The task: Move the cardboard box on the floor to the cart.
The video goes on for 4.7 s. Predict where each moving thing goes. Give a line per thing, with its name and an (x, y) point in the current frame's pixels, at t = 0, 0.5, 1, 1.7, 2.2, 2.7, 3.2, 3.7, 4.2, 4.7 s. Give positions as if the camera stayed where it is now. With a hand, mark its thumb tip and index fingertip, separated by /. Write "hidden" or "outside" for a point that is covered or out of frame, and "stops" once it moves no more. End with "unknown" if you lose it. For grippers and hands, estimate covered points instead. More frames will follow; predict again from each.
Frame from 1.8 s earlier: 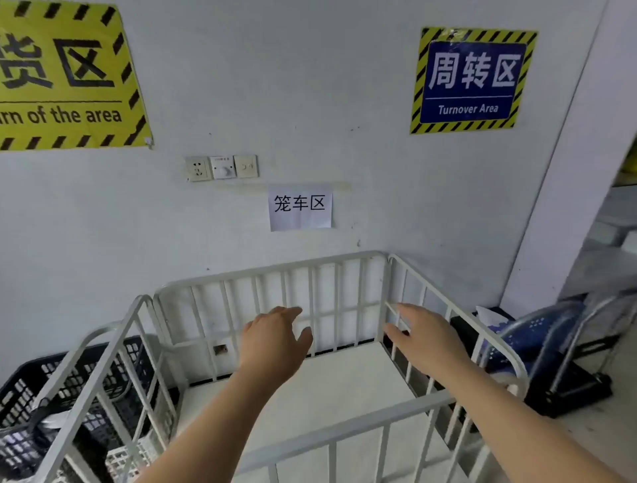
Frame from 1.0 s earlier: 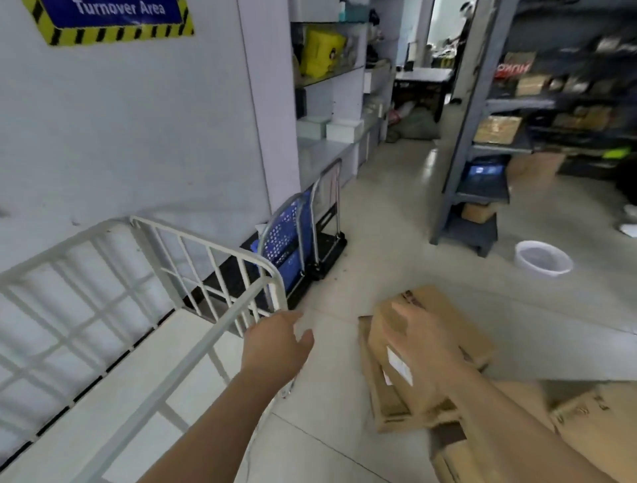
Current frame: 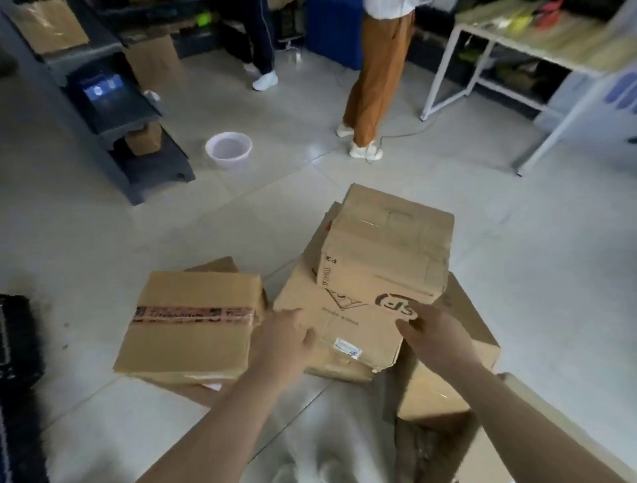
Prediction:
flat cardboard box with white shipping label: (518, 443) (518, 443) (518, 443) outside outside outside outside hidden hidden hidden
left hand: (313, 322)/(305, 304) (442, 436)/(434, 405) outside outside outside outside outside unknown
right hand: (398, 319)/(404, 306) outside outside outside outside outside outside unknown

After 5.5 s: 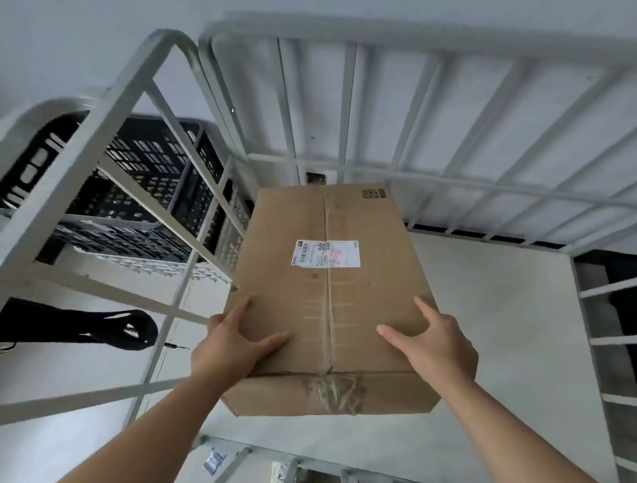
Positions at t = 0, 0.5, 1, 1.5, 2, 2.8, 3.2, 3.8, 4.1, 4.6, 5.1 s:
flat cardboard box with white shipping label: (328, 284) (312, 277) (299, 269) (306, 270) stops
left hand: (286, 332)/(248, 293) (276, 326)/(252, 292) (264, 327)/(242, 291) (278, 293)/(276, 282) (426, 300)/(410, 277) unknown
right hand: (380, 322)/(416, 293) (337, 326)/(367, 304) (313, 330)/(341, 301) (332, 300)/(343, 286) (527, 358)/(540, 341) unknown

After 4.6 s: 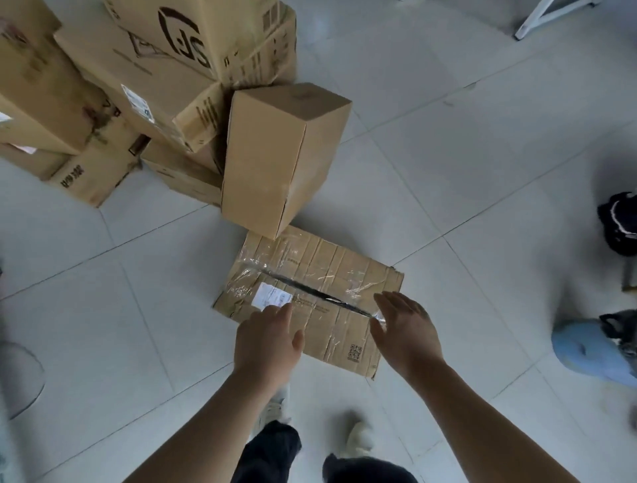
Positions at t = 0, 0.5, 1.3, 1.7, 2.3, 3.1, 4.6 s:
worn cardboard box wrapped in clear tape: (309, 296) (309, 296) (318, 308) (312, 349) (285, 446) hidden hidden
left hand: (303, 321)/(291, 295) (342, 322)/(319, 311) (361, 353)/(328, 351) (340, 397)/(304, 410) outside unknown
right hand: (374, 317)/(375, 296) (375, 292)/(368, 274) (375, 318)/(365, 290) (363, 349)/(359, 315) (333, 432)/(323, 376) unknown

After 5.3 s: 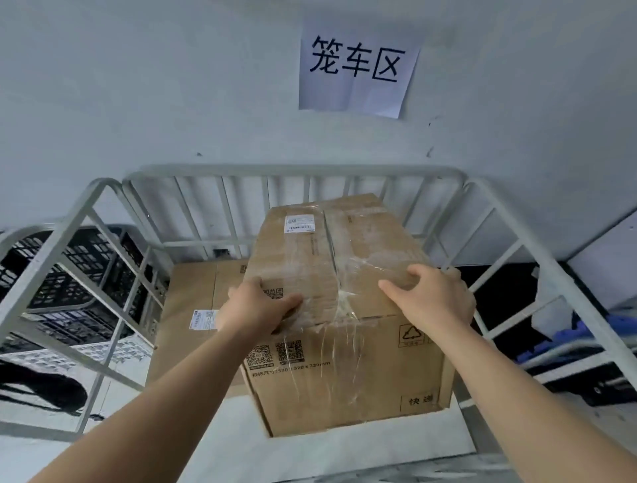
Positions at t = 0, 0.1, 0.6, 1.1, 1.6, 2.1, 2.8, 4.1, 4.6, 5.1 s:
worn cardboard box wrapped in clear tape: (343, 309) (340, 308) (325, 315) (312, 312) (304, 313) (298, 314) (300, 316) (300, 316) hidden hidden
left hand: (302, 290)/(272, 290) (305, 292)/(279, 294) (305, 319)/(279, 316) (298, 348)/(272, 333) (288, 360)/(265, 342) (284, 361)/(260, 345) (281, 343)/(274, 339) outside unknown
right hand: (379, 277)/(408, 266) (372, 280)/(400, 271) (350, 308)/(366, 300) (336, 347)/(351, 333) (325, 358)/(339, 341) (322, 356)/(336, 337) (322, 342)/(329, 335) outside unknown

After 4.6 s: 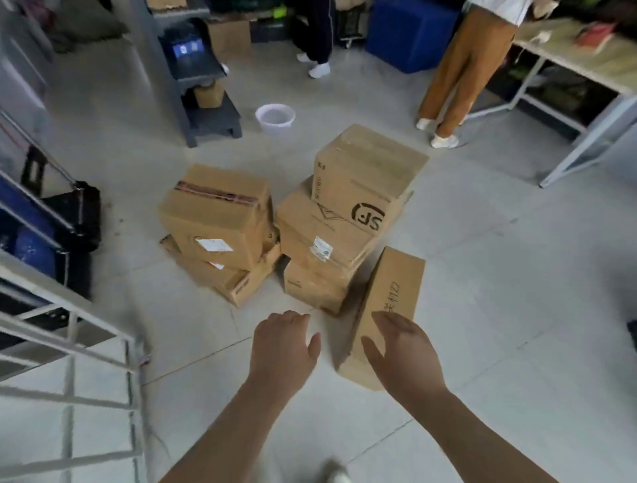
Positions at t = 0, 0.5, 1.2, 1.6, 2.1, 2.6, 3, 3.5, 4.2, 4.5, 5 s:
smooth cardboard box printed 中关村Z2: (386, 314) (386, 314) (386, 314) (405, 312) (425, 329) (432, 350) (434, 352) (440, 355) (503, 310) (520, 286) (385, 270)
left hand: (320, 328)/(310, 312) (357, 315)/(350, 307) (364, 333)/(359, 324) (377, 336)/(376, 326) (419, 374)/(411, 353) (415, 397)/(405, 364) (400, 379)/(384, 339) (415, 363)/(390, 333) (473, 340)/(420, 303) (508, 350)/(422, 311) (400, 419)/(244, 404)
right hand: (365, 336)/(369, 317) (415, 339)/(422, 329) (384, 351)/(396, 338) (397, 358)/(414, 348) (432, 375)/(455, 369) (429, 410)/(456, 401) (428, 405)/(456, 397) (451, 389)/(471, 389) (551, 368)/(578, 357) (620, 363)/(635, 325) (539, 353)/(530, 263)

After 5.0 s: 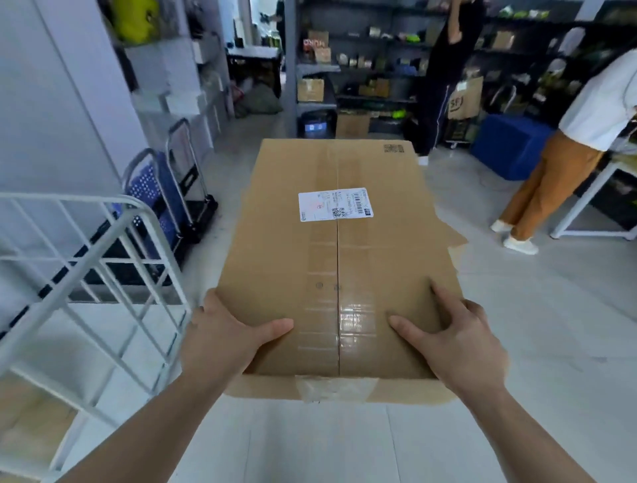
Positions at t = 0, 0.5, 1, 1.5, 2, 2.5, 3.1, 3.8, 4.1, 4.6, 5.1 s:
smooth cardboard box printed 中关村Z2: (338, 259) (46, 176) outside outside outside outside (1, 282) (15, 305) stops
left hand: (294, 321)/(223, 290) (23, 254)/outside outside outside outside outside (33, 315)/(5, 355) (65, 341)/(23, 377) (58, 343)/(19, 367) (4, 300)/outside (8, 214)/(7, 215)
right hand: (395, 316)/(431, 277) (140, 216)/(195, 178) outside/(22, 130) outside outside (13, 247)/(22, 238) (50, 283)/(55, 273) (81, 311)/(77, 295) (78, 309)/(77, 298) (31, 275)/(34, 272) (40, 202)/(45, 197)

